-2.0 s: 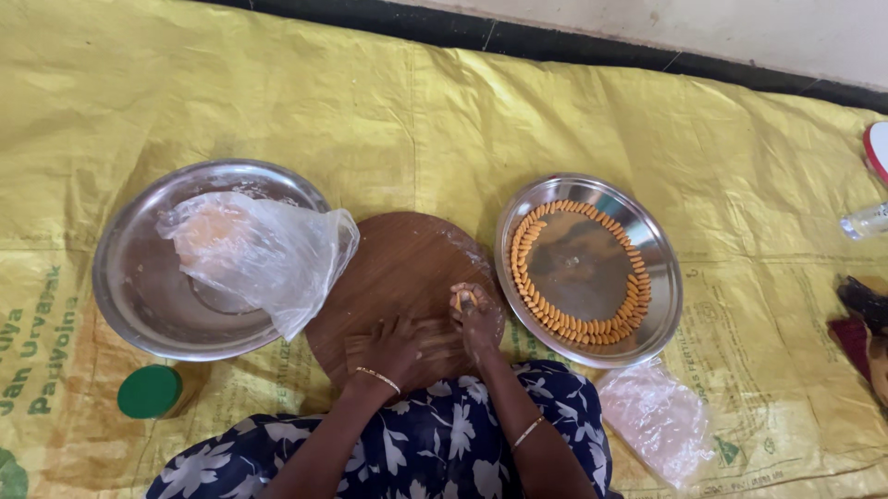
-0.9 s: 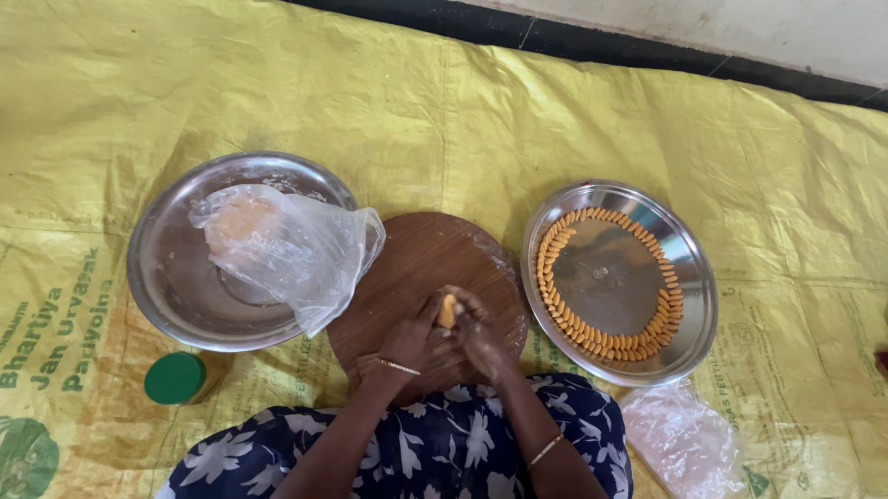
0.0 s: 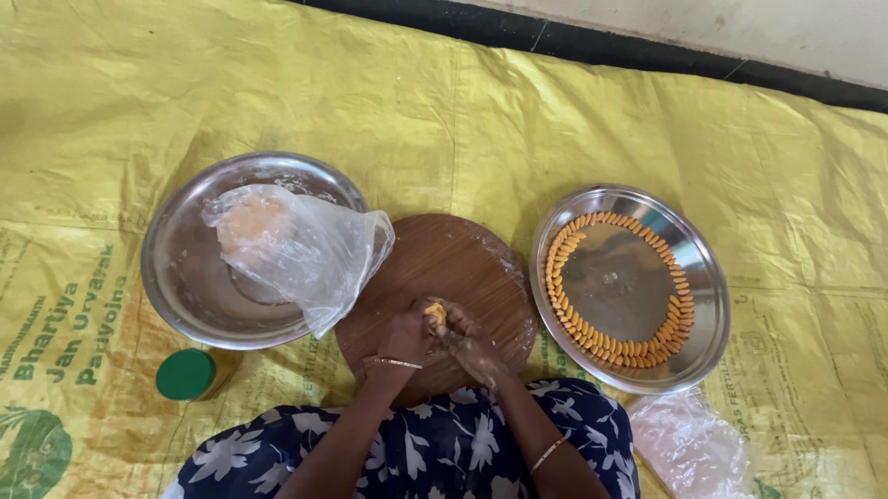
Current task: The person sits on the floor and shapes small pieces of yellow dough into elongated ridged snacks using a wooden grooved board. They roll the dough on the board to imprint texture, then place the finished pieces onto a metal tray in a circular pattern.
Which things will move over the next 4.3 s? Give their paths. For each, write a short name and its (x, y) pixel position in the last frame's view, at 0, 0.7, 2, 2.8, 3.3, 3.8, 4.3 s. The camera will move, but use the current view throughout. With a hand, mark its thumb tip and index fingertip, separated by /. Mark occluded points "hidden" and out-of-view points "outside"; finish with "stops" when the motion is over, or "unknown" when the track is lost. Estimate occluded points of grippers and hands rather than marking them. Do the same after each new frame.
lump of yellow dough: (436, 315) (465, 311) (448, 302) (466, 297) (428, 310) (415, 300) (420, 304)
left hand: (432, 322)/(432, 304) (464, 339)/(461, 295) (445, 313)/(439, 293) (449, 330)/(450, 292) (427, 324)/(428, 290) (416, 309)/(422, 286) (421, 296)/(419, 292)
right hand: (443, 329)/(434, 305) (476, 310)/(460, 300) (446, 315)/(443, 287) (473, 299)/(459, 294) (442, 315)/(429, 305) stops

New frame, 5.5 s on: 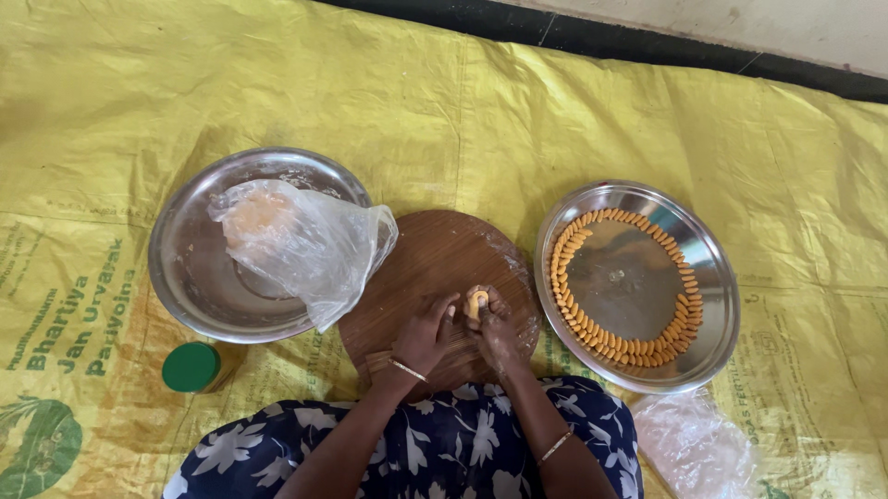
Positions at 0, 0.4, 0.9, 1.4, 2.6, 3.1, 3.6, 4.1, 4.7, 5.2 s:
lump of yellow dough: (476, 304) (493, 304) (448, 311) (442, 308) (431, 310) (419, 297) (421, 294) (464, 310) (480, 314) (460, 308)
left hand: (450, 313)/(455, 294) (456, 318)/(460, 299) (438, 334)/(451, 300) (440, 312)/(438, 298) (431, 313)/(440, 302) (432, 303)/(427, 288) (413, 300)/(425, 283) (466, 315)/(450, 285) (467, 317)/(458, 286) (454, 314)/(460, 292)
right hand: (478, 293)/(468, 296) (503, 285)/(483, 302) (478, 296)/(440, 291) (470, 310)/(434, 307) (467, 312)/(443, 287) (469, 303)/(441, 286) (469, 298)/(443, 284) (465, 306)/(452, 291) (486, 310)/(485, 290) (457, 313)/(451, 293)

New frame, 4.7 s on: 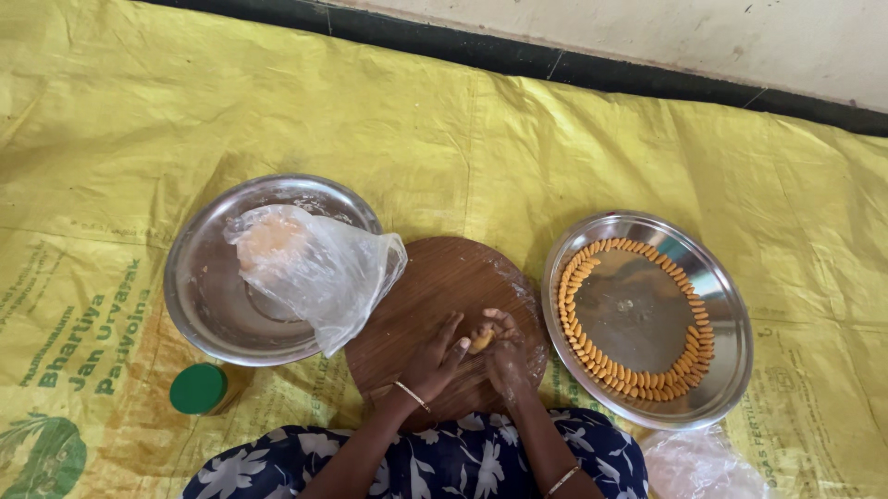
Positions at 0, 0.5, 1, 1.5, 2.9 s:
lump of yellow dough: (481, 338) (461, 331) (501, 328) (483, 313) (470, 334)
small rectangular grooved wooden board: (429, 396) (429, 396) (429, 396) (429, 396) (366, 366)
left hand: (467, 341)/(459, 310) (454, 337)/(460, 315) (458, 348)/(469, 331) (452, 397)/(452, 357) (430, 354)/(417, 321)
right hand: (487, 335)/(486, 314) (458, 337)/(452, 317) (505, 325)/(496, 321) (474, 322)/(483, 300) (468, 348)/(470, 317)

